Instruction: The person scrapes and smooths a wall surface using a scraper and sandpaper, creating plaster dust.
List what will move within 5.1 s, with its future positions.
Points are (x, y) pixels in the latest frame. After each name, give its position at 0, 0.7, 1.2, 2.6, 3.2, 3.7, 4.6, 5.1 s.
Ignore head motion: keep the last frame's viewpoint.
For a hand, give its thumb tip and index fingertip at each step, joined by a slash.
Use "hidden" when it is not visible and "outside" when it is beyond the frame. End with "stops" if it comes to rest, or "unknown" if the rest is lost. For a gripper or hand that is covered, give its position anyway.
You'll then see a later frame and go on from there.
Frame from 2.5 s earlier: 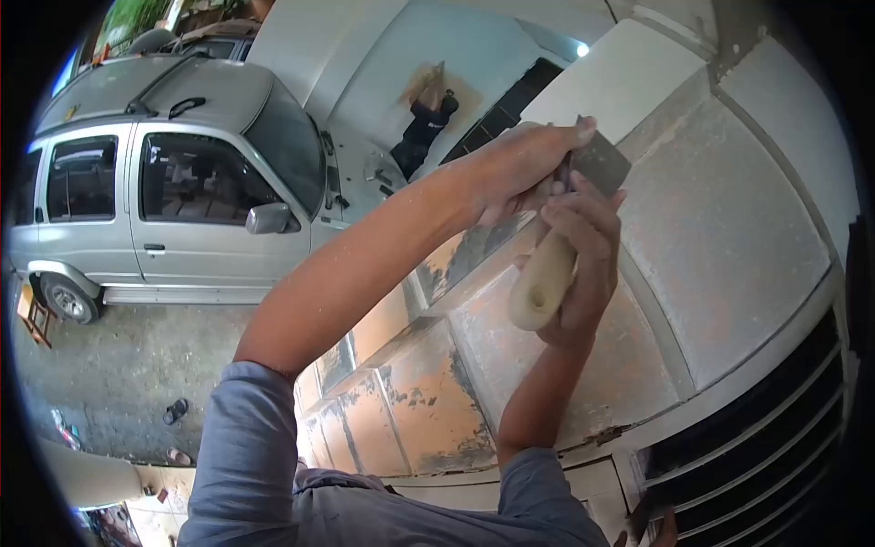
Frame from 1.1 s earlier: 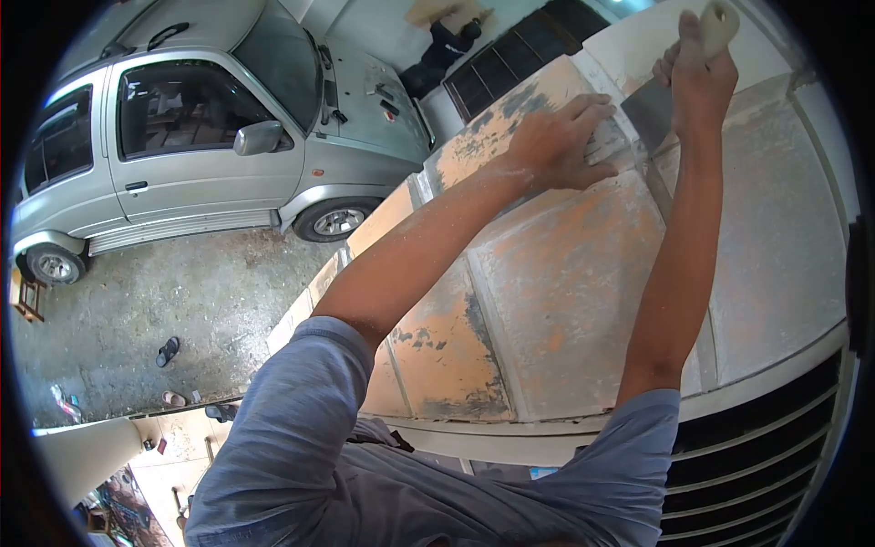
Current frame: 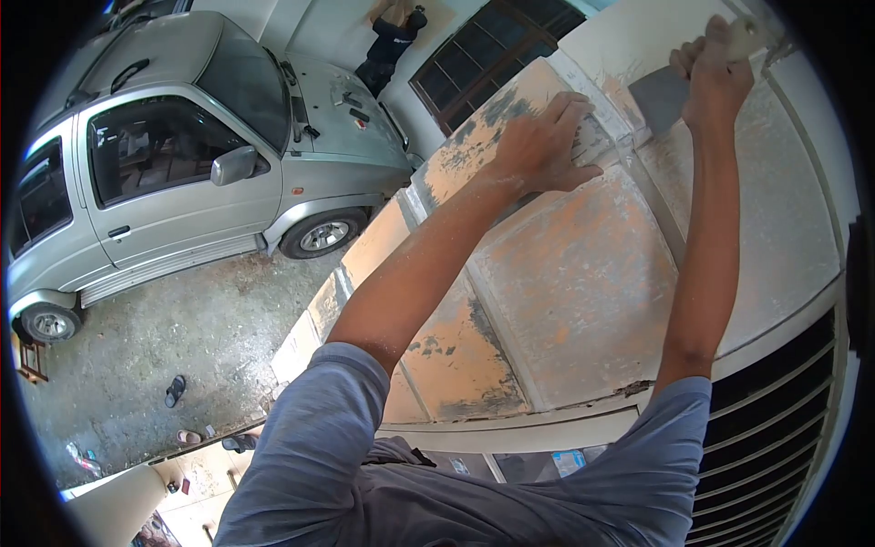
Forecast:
metal scraper with cream handle: (693, 74) (702, 87) (707, 91) (669, 73) (649, 65) (626, 57) (676, 75) (659, 71)
left hand: (596, 175)/(587, 110) (594, 174)/(561, 149) stops
right hand: (697, 14)/(691, 43) (737, 37)/(716, 58) (741, 45)/(724, 60) (695, 15)/(681, 33) (678, 10)/(663, 30) outside/(638, 29) (692, 22)/(673, 33) (684, 12)/(667, 27)

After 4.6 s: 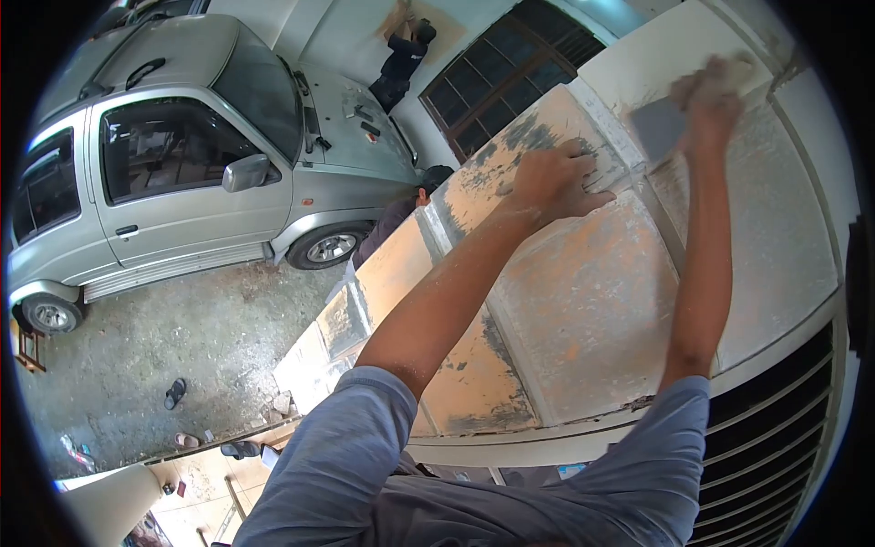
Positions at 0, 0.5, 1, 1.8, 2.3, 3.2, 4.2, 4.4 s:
metal scraper with cream handle: (688, 107) (673, 104) (660, 100) (683, 74) (688, 77) (662, 77) stops
right hand: (705, 56)/(687, 66) (699, 49)/(682, 61) (661, 50)/(654, 73) (694, 21)/(685, 37) (706, 28)/(693, 38) (649, 26)/(649, 50) (686, 28)/(673, 44) (648, 23)/(646, 46)

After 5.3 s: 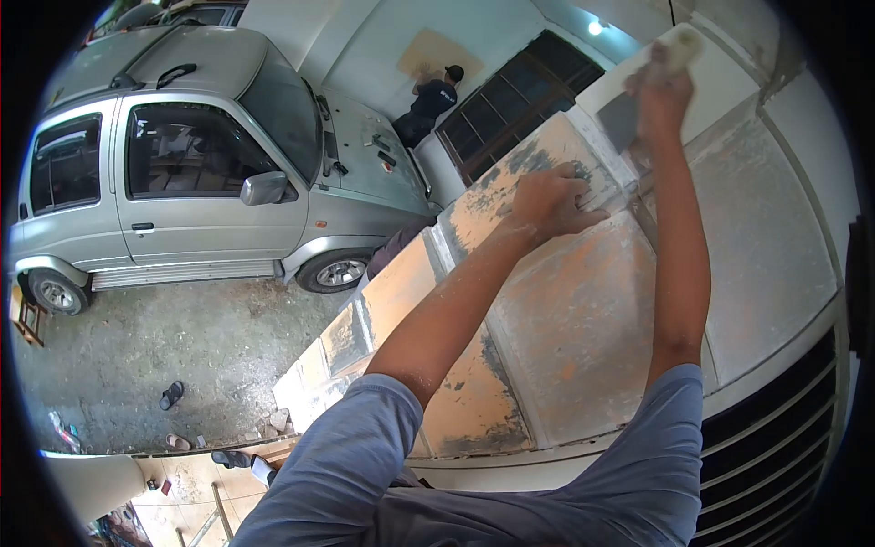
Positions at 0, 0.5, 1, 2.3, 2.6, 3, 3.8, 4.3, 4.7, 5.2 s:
metal scraper with cream handle: (645, 90) (643, 91) (659, 95) (638, 112) (666, 111) (633, 108) (669, 95) (686, 104) (675, 109) (651, 112)
right hand: (655, 42)/(645, 59) (629, 43)/(626, 63) (669, 44)/(662, 63) (649, 59)/(642, 78) (666, 60)/(655, 78) (645, 53)/(638, 66) (674, 47)/(662, 63) (710, 61)/(692, 71) (682, 65)/(672, 81) (647, 66)/(639, 78)

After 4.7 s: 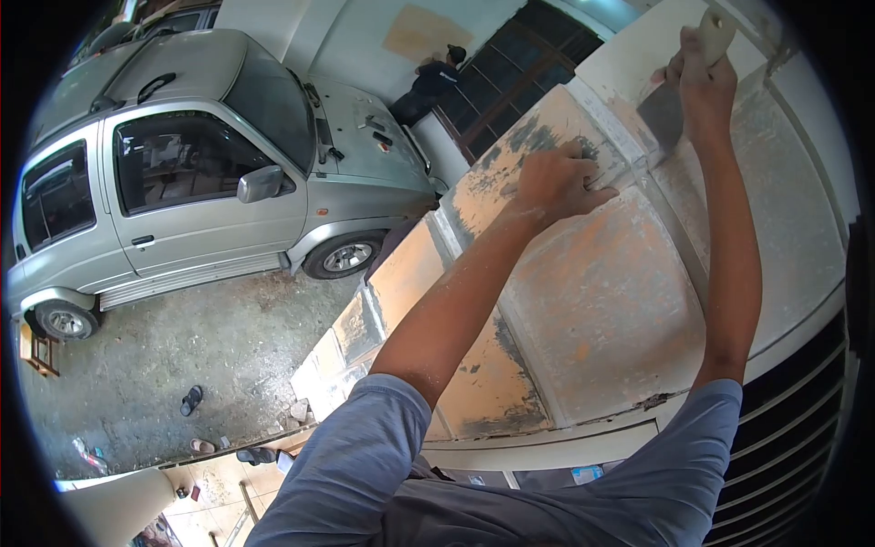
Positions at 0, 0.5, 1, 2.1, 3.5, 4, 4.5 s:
metal scraper with cream handle: (684, 82) (660, 86) (652, 92) (706, 141) (591, 319) (573, 311) (574, 326)
rolled sandpaper: hidden hidden hidden hidden (585, 266) (556, 276) (555, 301)
left hand: (611, 198)/(579, 187) (612, 200)/(583, 187) (608, 200)/(586, 183) (609, 198)/(583, 182) (675, 225)/(666, 164) (633, 159)/(621, 103) (614, 184)/(615, 153)
right hand: (689, 36)/(679, 52) (654, 38)/(645, 50) (651, 47)/(639, 54) (726, 103)/(707, 111) (580, 292)/(587, 300) (557, 303)/(564, 313) (554, 318)/(565, 329)

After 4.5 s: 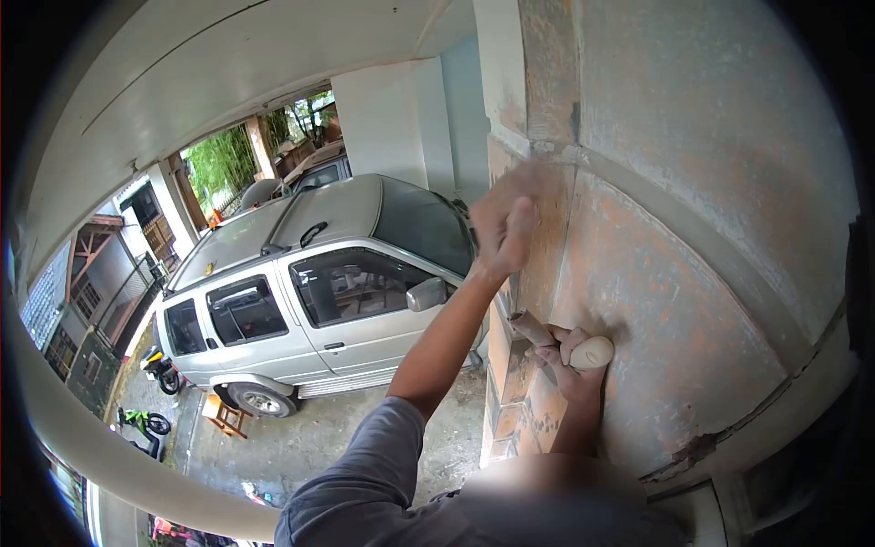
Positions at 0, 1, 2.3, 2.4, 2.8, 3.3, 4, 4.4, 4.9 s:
metal scraper with cream handle: (577, 356) (557, 371) (553, 384) (550, 384) (553, 386) (549, 389) (542, 389) (509, 369) (517, 170)
rolled sandpaper: (535, 331) (539, 344) (537, 365) (532, 366) (534, 369) (533, 379) (529, 382) (498, 316) (526, 243)
left hand: (512, 194)/(513, 164) (484, 167)/(508, 169) (525, 193)/(538, 192) (463, 132)/(485, 137) (571, 172)/(526, 136) (540, 165)/(505, 129) (508, 153)/(496, 130) (501, 318)/(508, 274) (552, 266)/(513, 242)
right hand: (538, 349)/(564, 360) (535, 358)/(560, 363) (532, 379)/(557, 376) (527, 381)/(554, 378) (527, 383)/(555, 381) (525, 391)/(553, 392) (522, 391)/(548, 388) (499, 348)/(521, 355) (458, 50)/(488, 137)

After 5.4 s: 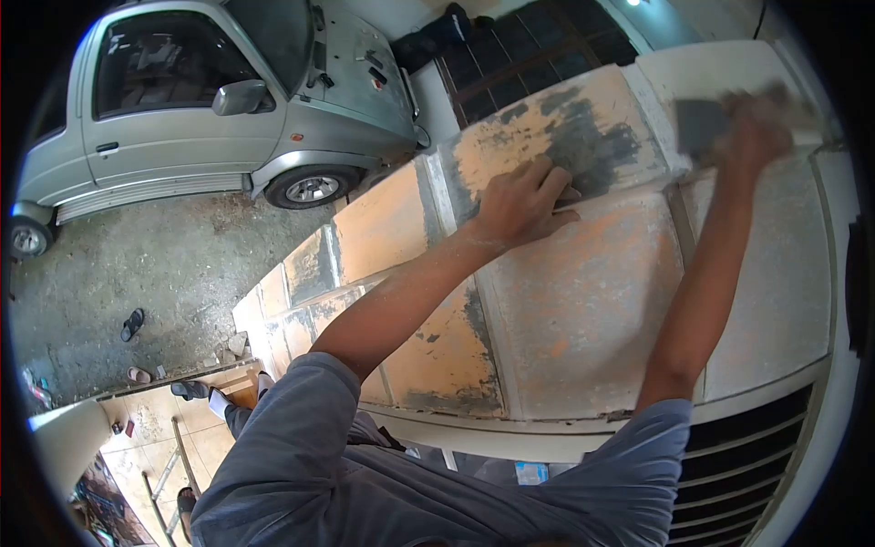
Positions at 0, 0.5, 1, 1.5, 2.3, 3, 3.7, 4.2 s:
metal scraper with cream handle: (736, 123) (721, 92) (714, 86) (732, 95) (721, 101) (727, 102) (738, 106) (727, 108)
right hand: (769, 84)/(758, 83) (747, 42)/(732, 47) (745, 45)/(730, 55) (751, 48)/(729, 66) (751, 55)/(728, 72) (756, 56)/(731, 70) (789, 77)/(763, 81) (766, 62)/(734, 78)

